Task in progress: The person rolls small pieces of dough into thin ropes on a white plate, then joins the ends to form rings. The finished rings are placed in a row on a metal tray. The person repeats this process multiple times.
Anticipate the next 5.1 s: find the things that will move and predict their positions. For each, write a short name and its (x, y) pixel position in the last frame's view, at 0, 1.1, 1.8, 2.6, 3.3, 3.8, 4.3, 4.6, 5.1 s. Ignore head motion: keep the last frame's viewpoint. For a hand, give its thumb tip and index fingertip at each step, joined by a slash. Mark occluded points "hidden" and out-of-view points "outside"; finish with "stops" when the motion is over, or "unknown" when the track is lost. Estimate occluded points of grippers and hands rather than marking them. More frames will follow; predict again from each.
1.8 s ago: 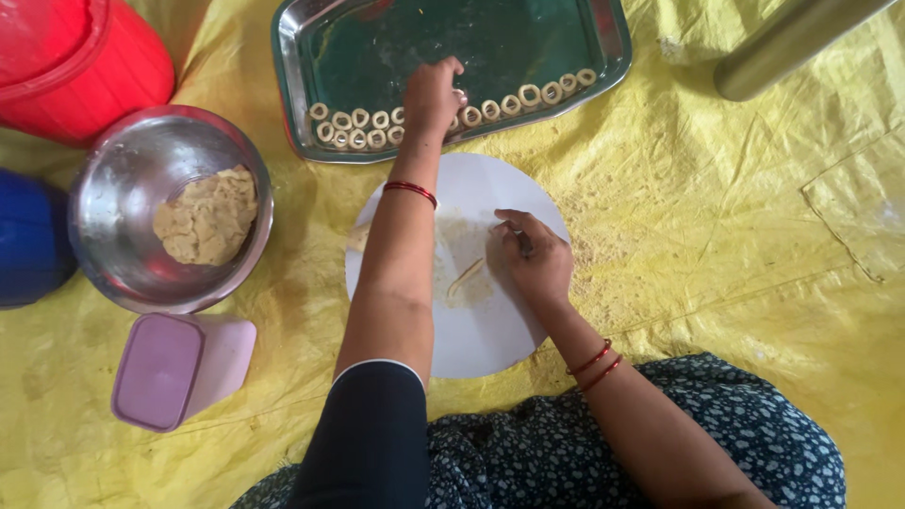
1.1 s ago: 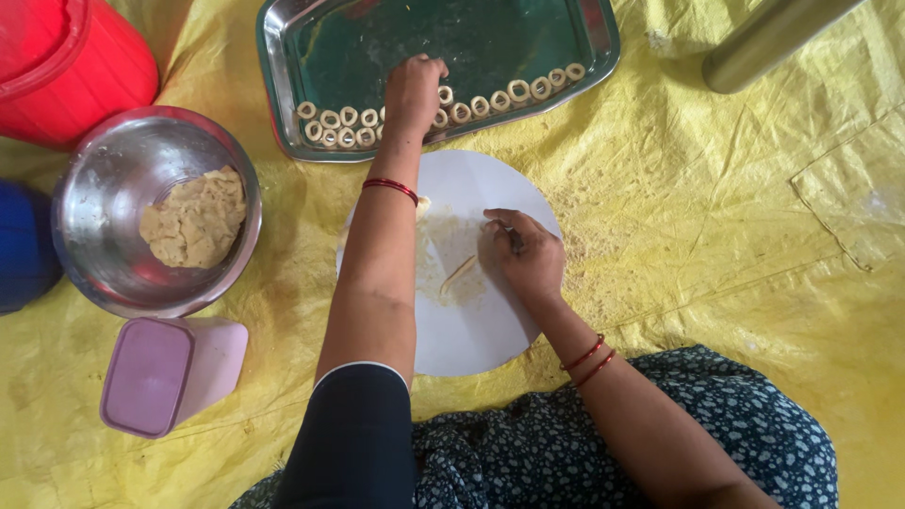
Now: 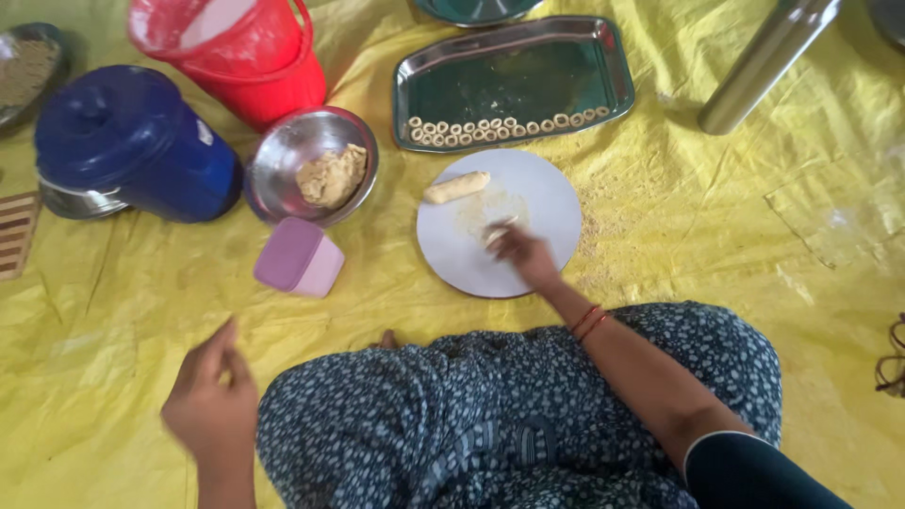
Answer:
small dough piece (thin rope / ring): (493, 239) (489, 245) (455, 290) (449, 276) (443, 274) (442, 278) (435, 277) (431, 284) (434, 286)
left hand: (227, 340)/(232, 320) (203, 411)/(206, 406) (441, 293)/(450, 292) (450, 283)/(455, 276) (439, 281)/(439, 266) (438, 283)/(435, 262) (432, 271)/(436, 265) (433, 274)/(436, 266) (440, 286)/(435, 265)
right hand: (499, 251)/(490, 229) (484, 333)/(473, 319) (484, 287)/(454, 263) (464, 276)/(458, 271) (458, 264)/(451, 268) (458, 264)/(460, 263) (449, 274)/(446, 264) (444, 282)/(439, 274) (446, 280)/(434, 263)

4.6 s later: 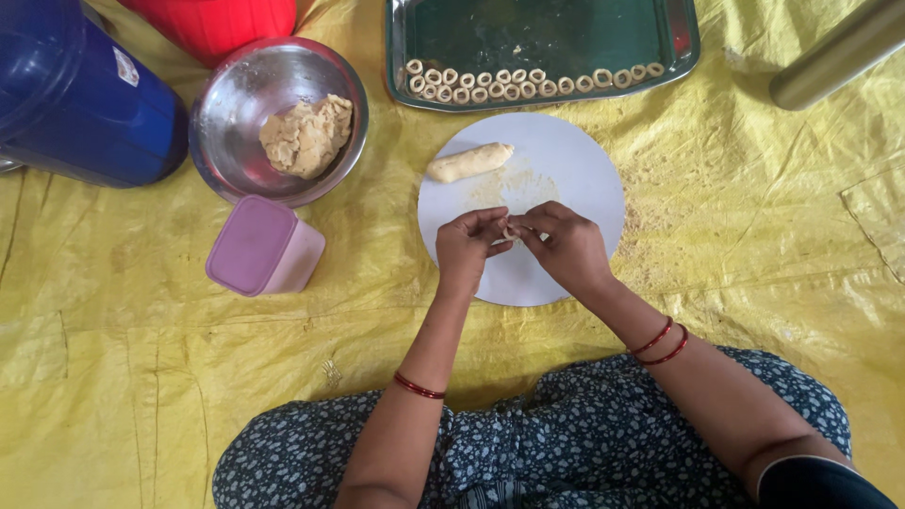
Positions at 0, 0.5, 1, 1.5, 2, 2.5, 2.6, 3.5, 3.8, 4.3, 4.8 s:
small dough piece (thin rope / ring): (509, 232) (512, 234) (515, 235) (510, 222) (519, 226) (518, 226) (517, 225) (513, 232) (513, 229) (579, 77) (561, 68)
right hand: (519, 231)/(514, 221) (523, 229)/(513, 207) (540, 214)/(535, 184) (541, 223)/(527, 204) (529, 226)/(524, 212) (527, 229)/(522, 215) (530, 226)/(523, 214) (520, 229)/(516, 221) (524, 227)/(518, 216) (583, 74)/(582, 68) (573, 56)/(567, 56)

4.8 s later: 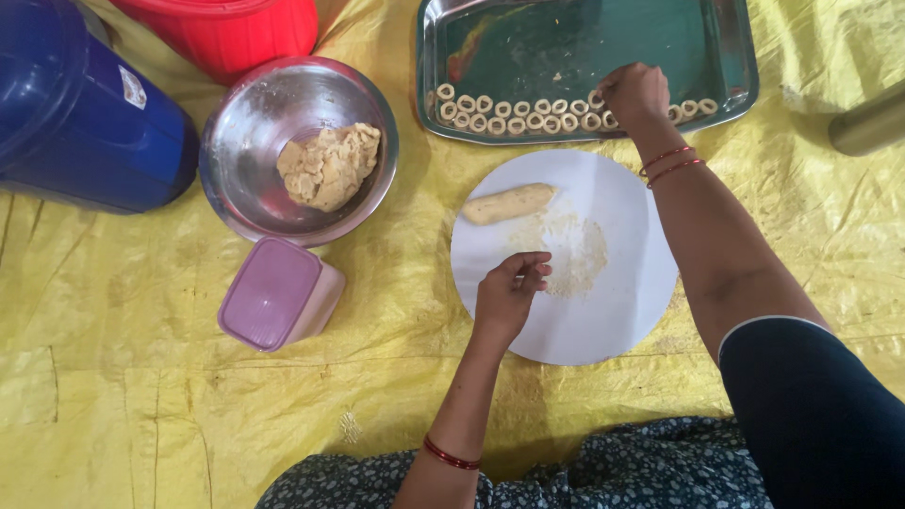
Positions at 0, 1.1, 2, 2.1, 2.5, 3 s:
thick dough log: (508, 204) (508, 204) (505, 207) (502, 208) (517, 204) (525, 212)
left hand: (538, 269)/(546, 258) (523, 262)/(537, 254) (514, 266)/(526, 251) (514, 267)/(525, 250) (506, 267)/(508, 240) (527, 276)/(501, 226)
right hand: (608, 87)/(601, 86) (531, 215)/(524, 176) (550, 206)/(544, 190) (548, 206)/(546, 186) (558, 208)/(551, 178) (555, 218)/(556, 197)

